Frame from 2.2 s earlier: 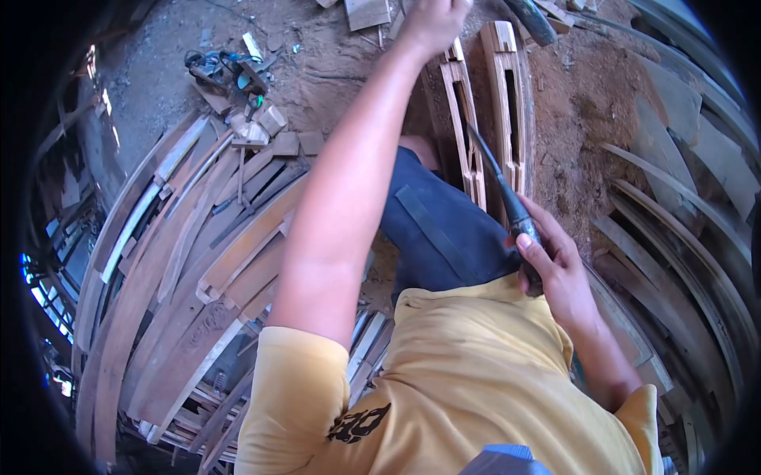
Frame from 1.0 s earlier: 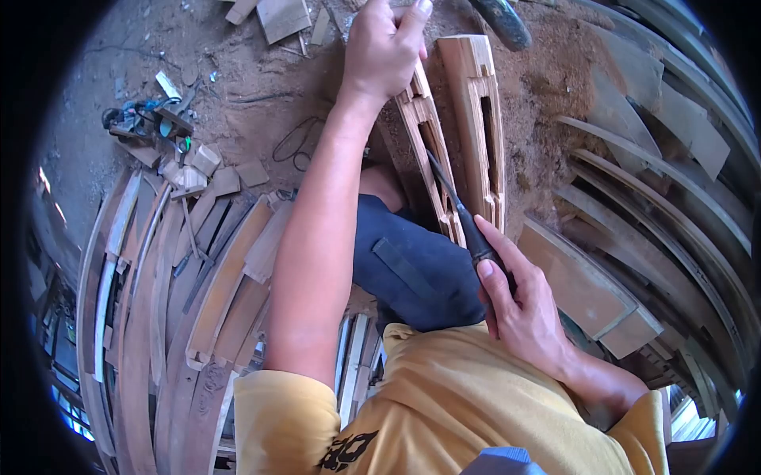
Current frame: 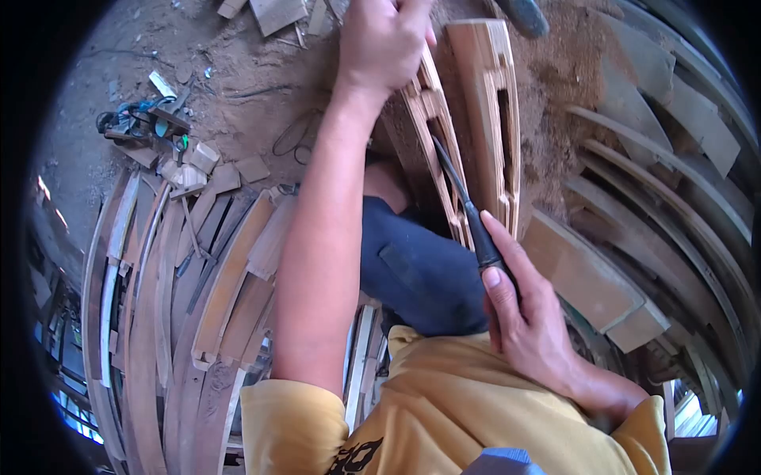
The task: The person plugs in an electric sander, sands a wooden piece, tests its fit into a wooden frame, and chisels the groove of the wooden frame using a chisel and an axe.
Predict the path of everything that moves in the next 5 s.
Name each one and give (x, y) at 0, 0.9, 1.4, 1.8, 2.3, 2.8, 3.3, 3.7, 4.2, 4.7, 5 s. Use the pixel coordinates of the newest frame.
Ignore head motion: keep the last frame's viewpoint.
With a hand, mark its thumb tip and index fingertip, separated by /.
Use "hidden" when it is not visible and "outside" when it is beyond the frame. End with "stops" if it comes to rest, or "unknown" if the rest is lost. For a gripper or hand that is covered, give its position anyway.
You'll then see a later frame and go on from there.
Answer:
dark-handled chisel: (478, 228) (466, 213) (477, 222) (488, 231) (480, 273) (493, 269) (492, 263) (485, 260) (481, 256) stops
right hand: (489, 266)/(485, 221) (473, 252)/(472, 202) (489, 257)/(483, 202) (484, 293)/(493, 215) (541, 356)/(533, 337) (509, 324)/(503, 255) (507, 299)/(498, 255) (489, 294)/(489, 244) (487, 292)/(486, 248) (485, 300)/(487, 249) (483, 282)/(482, 229)

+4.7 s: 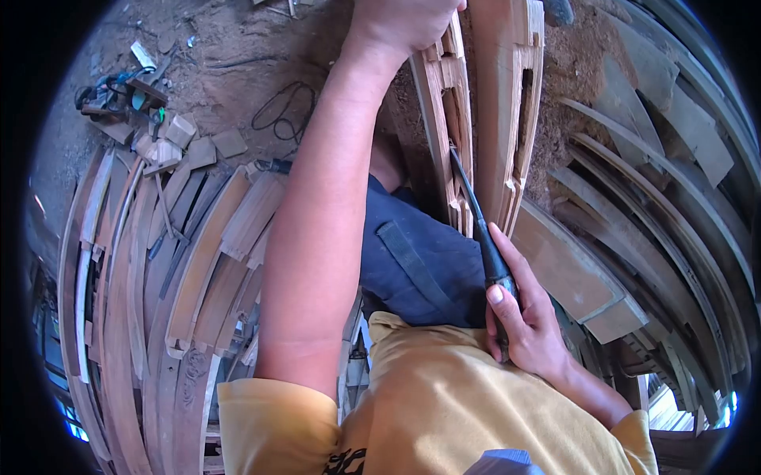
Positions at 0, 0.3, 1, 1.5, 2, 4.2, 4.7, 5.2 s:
dark-handled chisel: (489, 246) (492, 240) (496, 269) (484, 261) (489, 262) hidden hidden hidden
right hand: (493, 292)/(494, 236) (494, 273)/(492, 215) (507, 292)/(501, 247) (476, 275)/(480, 233) (494, 272)/(482, 239) unknown

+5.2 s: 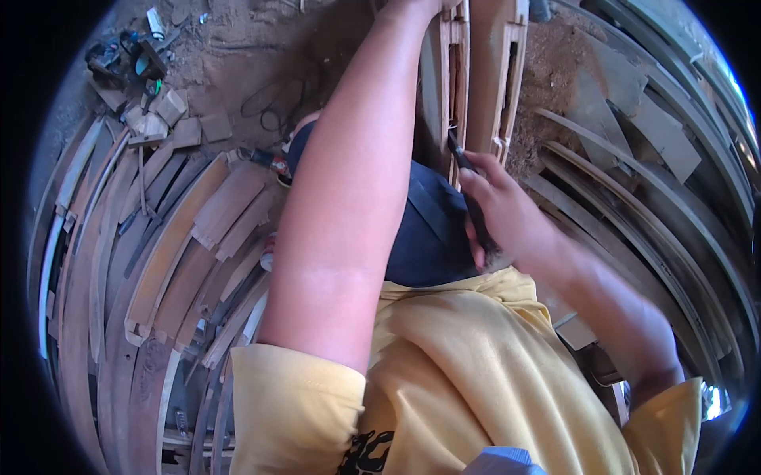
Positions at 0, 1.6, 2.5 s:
dark-handled chisel: hidden (470, 187) (483, 163)

